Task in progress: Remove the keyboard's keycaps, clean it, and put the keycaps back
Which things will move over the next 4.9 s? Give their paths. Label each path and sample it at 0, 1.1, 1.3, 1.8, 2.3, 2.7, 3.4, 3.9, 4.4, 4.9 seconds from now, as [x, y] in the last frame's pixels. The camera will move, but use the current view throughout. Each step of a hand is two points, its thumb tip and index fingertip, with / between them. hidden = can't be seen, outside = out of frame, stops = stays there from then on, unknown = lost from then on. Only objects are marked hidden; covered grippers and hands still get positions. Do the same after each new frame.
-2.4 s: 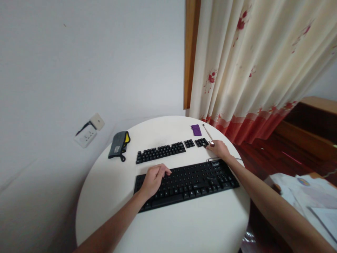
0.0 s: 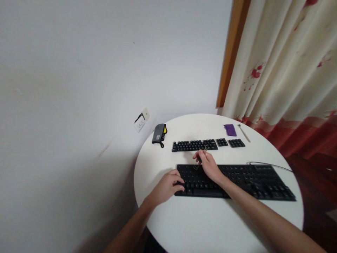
wire keycap puller: [202, 156] [201, 163] [201, 163] [201, 162] [201, 162] [200, 162] [193, 176] [195, 167] [206, 157] [207, 156]
left hand: [185, 188]/[186, 187] [176, 155]/[176, 154] [176, 155]/[175, 153] [174, 156]/[170, 155] [174, 155]/[170, 155] [174, 154]/[169, 155] [192, 157]/[190, 163] [192, 157]/[191, 163] [197, 165]/[197, 162] [194, 161]/[194, 158]
right hand: [200, 150]/[194, 159] [200, 155]/[194, 165] [199, 155]/[194, 165] [199, 155]/[194, 165] [199, 155]/[194, 165] [200, 156]/[195, 164] [187, 181]/[187, 183] [190, 167]/[190, 177] [201, 154]/[198, 160] [202, 154]/[200, 162]

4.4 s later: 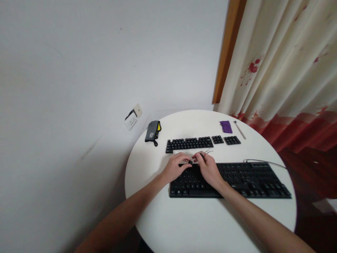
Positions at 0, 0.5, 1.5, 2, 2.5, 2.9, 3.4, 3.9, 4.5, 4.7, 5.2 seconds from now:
wire keycap puller: [202, 156] [202, 155] [201, 157] [201, 158] [200, 159] [192, 172] [191, 172] [202, 158] stops
black keycap: [191, 162] [189, 160] [174, 151] stops
black keycap: hidden hidden hidden hidden hidden hidden hidden [192, 165] [193, 166] [180, 152] [178, 154]
left hand: [192, 165]/[191, 162] [189, 160]/[189, 158] [176, 154]/[174, 146] [175, 153]/[172, 145] [175, 153]/[173, 145] [188, 167]/[190, 167] [188, 167]/[192, 166] [192, 167]/[192, 162] [192, 168]/[193, 165] [181, 154]/[181, 152] [180, 155]/[179, 150]
right hand: [196, 154]/[193, 159] [197, 154]/[195, 161] [197, 155]/[194, 162] [197, 155]/[194, 162] [197, 156]/[195, 164] [188, 174]/[190, 183] [186, 174]/[188, 183] [197, 156]/[195, 163] stops

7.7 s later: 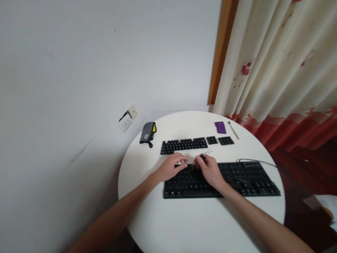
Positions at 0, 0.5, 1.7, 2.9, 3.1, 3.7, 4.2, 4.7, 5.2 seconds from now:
wire keycap puller: [202, 157] [203, 157] [204, 158] [192, 175] [193, 173] [207, 156] [204, 158] stops
black keycap: [192, 167] [193, 164] [175, 151] [176, 152] [176, 152] [176, 152] [176, 152] hidden hidden
black keycap: hidden hidden hidden hidden hidden [197, 165] [196, 165] [188, 157] [179, 153]
left hand: [187, 165]/[189, 162] [193, 166]/[196, 163] [176, 154]/[174, 145] [190, 165]/[193, 165] [189, 166]/[192, 166] [191, 165]/[192, 159] [194, 166]/[197, 164] [189, 159]/[190, 156] [181, 155]/[181, 152]
right hand: [196, 156]/[194, 163] [197, 156]/[196, 164] [198, 156]/[196, 164] [187, 180]/[190, 184] [188, 176]/[191, 183] [201, 154]/[199, 159] [199, 156]/[197, 163] stops

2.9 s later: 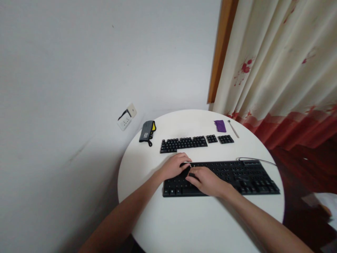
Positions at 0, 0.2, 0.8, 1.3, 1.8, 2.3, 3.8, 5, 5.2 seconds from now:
wire keycap puller: [191, 174] [193, 171] [207, 155] [203, 157] [205, 155] [203, 156] [202, 157] [200, 160] [200, 161]
black keycap: hidden hidden [197, 164] [196, 164] [188, 156] [179, 152] stops
left hand: [189, 164]/[192, 163] [189, 165]/[192, 165] [191, 164]/[192, 158] [194, 165]/[197, 163] [189, 158]/[189, 155] [181, 154]/[181, 151] [179, 152]/[176, 139] stops
right hand: [187, 178]/[190, 182] [188, 175]/[191, 182] [201, 152]/[198, 158] [198, 155]/[196, 162] [200, 153]/[197, 162] [199, 154]/[195, 161] [198, 155]/[194, 162] [195, 159]/[193, 165] [195, 159]/[193, 166]

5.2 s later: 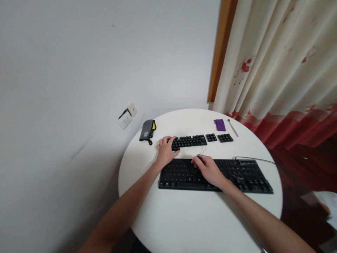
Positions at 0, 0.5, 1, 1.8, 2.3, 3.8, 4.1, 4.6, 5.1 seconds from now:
wire keycap puller: [200, 159] [199, 159] [199, 159] [192, 167] [204, 153] [206, 151] [206, 152] [200, 161] [196, 168]
black keycap: hidden hidden hidden hidden [195, 161] [182, 149] stops
left hand: [177, 151]/[176, 137] [178, 150]/[176, 137] [177, 150]/[175, 137] [186, 157]/[189, 156] [197, 166]/[196, 161] [182, 151]/[181, 143] [182, 151]/[180, 141] [182, 148]/[181, 138] [192, 158]/[195, 159]
right hand: [194, 158]/[192, 164] [194, 158]/[192, 164] [194, 158]/[192, 165] [187, 169]/[191, 177] [200, 152]/[196, 157] [203, 148]/[198, 155] [202, 149]/[198, 156] [194, 161]/[193, 167] [192, 171]/[195, 177]

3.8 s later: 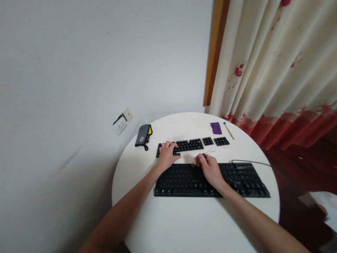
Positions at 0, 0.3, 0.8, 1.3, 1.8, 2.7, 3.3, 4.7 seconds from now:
wire keycap puller: [203, 156] [202, 157] [196, 166] [192, 174] [202, 157] [203, 156] [203, 157] [196, 176]
black keycap: hidden hidden hidden hidden [194, 167] [191, 160] [182, 155] [181, 153]
left hand: [179, 156]/[178, 148] [178, 155]/[177, 145] [179, 153]/[178, 143] [189, 163]/[192, 164] [193, 168]/[194, 163] [192, 162]/[193, 159] [183, 157]/[182, 151] [192, 171]/[195, 172]
right hand: [199, 153]/[195, 160] [198, 154]/[194, 161] [191, 167]/[190, 173] [189, 177]/[191, 183] [197, 155]/[195, 164] [198, 155]/[195, 162] [197, 155]/[194, 161] [194, 180]/[199, 184]

